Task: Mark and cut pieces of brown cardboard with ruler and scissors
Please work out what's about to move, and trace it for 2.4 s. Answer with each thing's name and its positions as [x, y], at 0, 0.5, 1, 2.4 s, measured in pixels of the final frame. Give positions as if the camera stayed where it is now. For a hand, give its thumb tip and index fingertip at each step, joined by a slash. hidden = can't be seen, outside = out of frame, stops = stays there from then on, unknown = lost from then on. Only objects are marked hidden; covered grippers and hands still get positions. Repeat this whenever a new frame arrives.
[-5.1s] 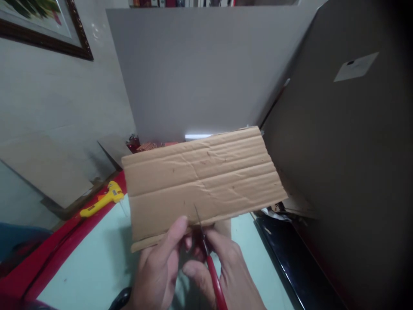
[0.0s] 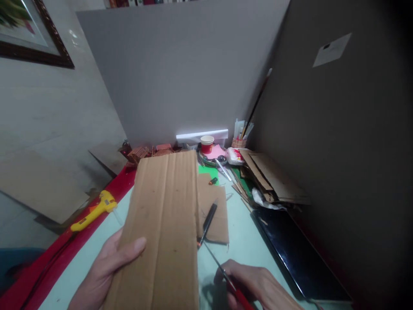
brown cardboard sheet with printed back: [161, 231] [156, 242] [159, 241] [166, 216]
red-handled scissors: hidden hidden [241, 298] [247, 231]
left hand: [154, 235]/[148, 218] [141, 239]/[153, 215] [147, 230]/[155, 205] [152, 223]/[155, 197]

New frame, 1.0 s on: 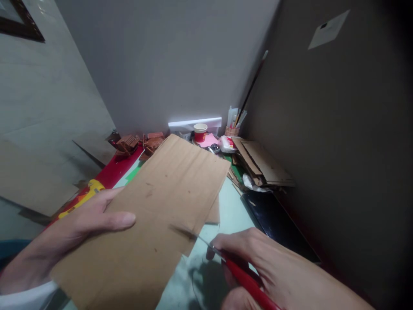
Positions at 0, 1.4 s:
brown cardboard sheet with printed back: [152, 222] [158, 199]
red-handled scissors: [229, 263] [237, 207]
right hand: [212, 289]/[226, 288] [208, 213]/[213, 199]

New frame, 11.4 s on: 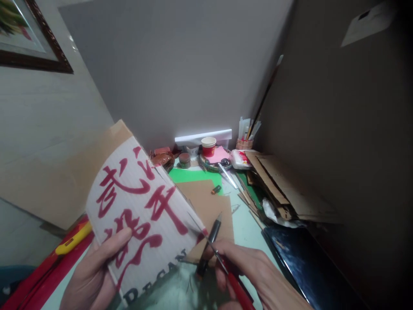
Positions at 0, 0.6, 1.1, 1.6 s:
left hand: [139, 234]/[128, 205] [137, 233]/[125, 204] [143, 236]/[126, 204] [148, 235]/[137, 208]
right hand: [212, 301]/[211, 283] [208, 302]/[206, 280] [198, 281]/[205, 277] [205, 278]/[209, 285]

